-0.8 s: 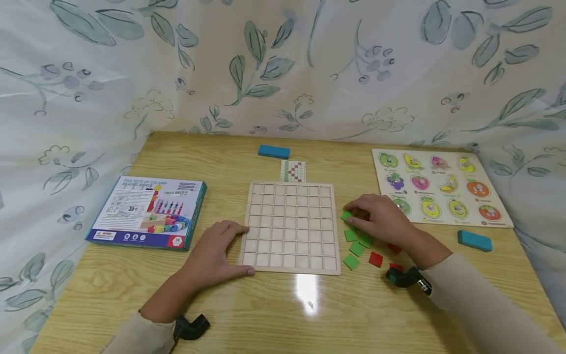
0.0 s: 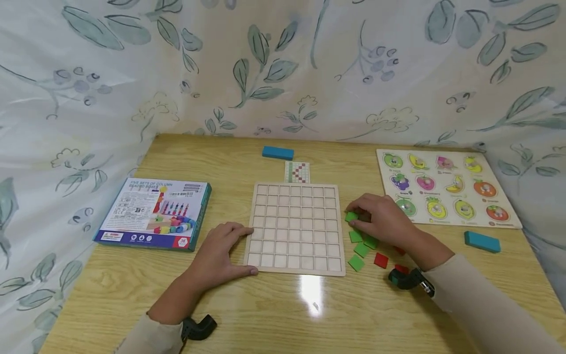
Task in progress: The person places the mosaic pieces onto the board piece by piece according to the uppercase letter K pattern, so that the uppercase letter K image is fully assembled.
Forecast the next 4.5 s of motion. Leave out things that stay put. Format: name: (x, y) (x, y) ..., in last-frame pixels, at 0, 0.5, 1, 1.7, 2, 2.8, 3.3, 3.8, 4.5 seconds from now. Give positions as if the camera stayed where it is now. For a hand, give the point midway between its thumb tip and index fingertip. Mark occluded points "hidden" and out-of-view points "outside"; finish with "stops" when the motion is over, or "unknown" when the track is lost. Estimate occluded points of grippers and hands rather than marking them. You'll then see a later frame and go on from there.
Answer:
green square mosaic tile: (351, 217) (349, 218) (344, 214) (323, 211) (312, 207) (282, 192) (275, 189) stops
right hand: (350, 218) (352, 215) (346, 210) (324, 206) (313, 202) (283, 187) (274, 183) (273, 184) (271, 189)

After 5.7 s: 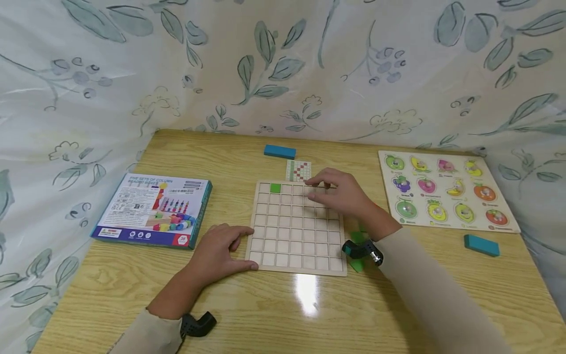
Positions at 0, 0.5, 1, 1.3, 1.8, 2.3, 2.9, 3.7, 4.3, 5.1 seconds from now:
green square mosaic tile: (356, 237) (356, 237) (356, 237) (356, 237) (356, 236) (356, 237) (354, 237) (338, 224) (316, 212) (288, 198)
right hand: (309, 189) (339, 194) (352, 219) (355, 231) (354, 238) (353, 239) (354, 236) (339, 220) (317, 207) (288, 192)

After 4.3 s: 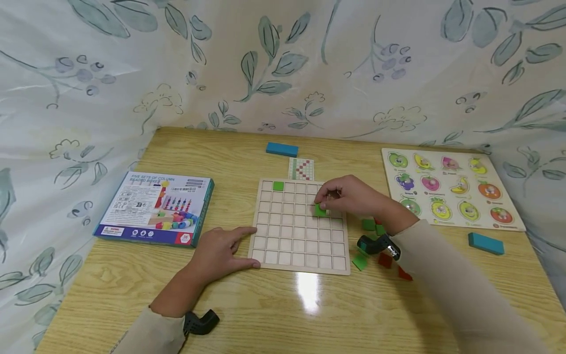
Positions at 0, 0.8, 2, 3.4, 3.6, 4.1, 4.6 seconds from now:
green square mosaic tile: (319, 210) (291, 196) (277, 197) stops
right hand: (320, 206) (291, 191) (276, 193) (277, 192) (279, 191) (291, 191) (308, 196)

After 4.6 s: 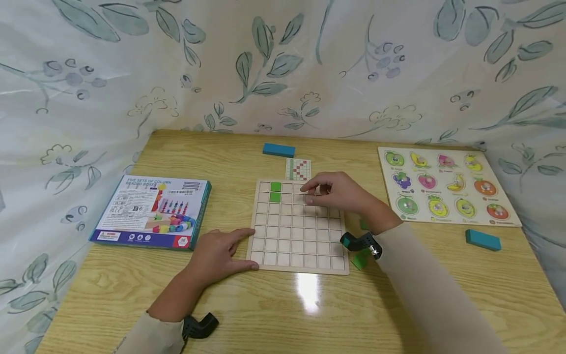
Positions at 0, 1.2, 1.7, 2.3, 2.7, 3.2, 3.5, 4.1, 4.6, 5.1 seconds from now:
green square mosaic tile: hidden (367, 225) (366, 224) (365, 223) (363, 224) (361, 224) (360, 224) (346, 218) (324, 212) (303, 208)
right hand: (306, 196) (367, 214) (367, 221) (364, 224) (363, 225) (364, 224) (363, 224) (349, 216) (328, 210) (306, 206)

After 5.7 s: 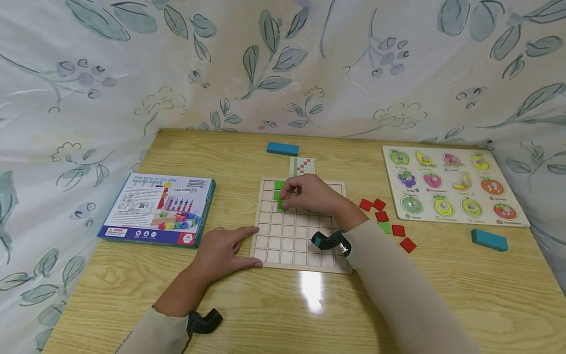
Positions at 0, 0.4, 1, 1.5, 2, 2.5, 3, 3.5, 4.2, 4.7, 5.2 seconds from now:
right hand: (283, 203) (278, 202) (277, 206) (277, 208) (277, 208) (277, 211) (288, 220) (314, 231) (358, 241) (375, 243) (379, 241)

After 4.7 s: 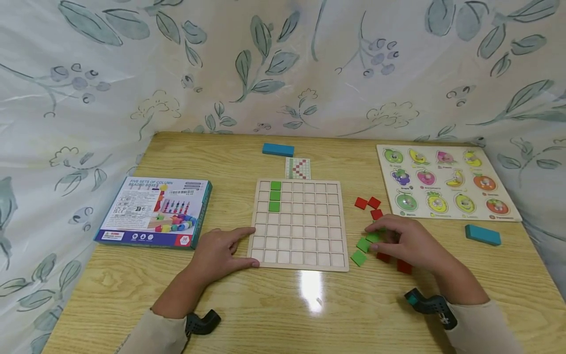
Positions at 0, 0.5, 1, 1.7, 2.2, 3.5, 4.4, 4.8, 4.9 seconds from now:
green square mosaic tile: (372, 237) (373, 237) (372, 236) (370, 235) (363, 228) (314, 219) (278, 216) stops
right hand: (370, 241) (374, 239) (374, 239) (374, 233) (366, 224) (315, 214) (279, 211) (273, 212) (272, 212)

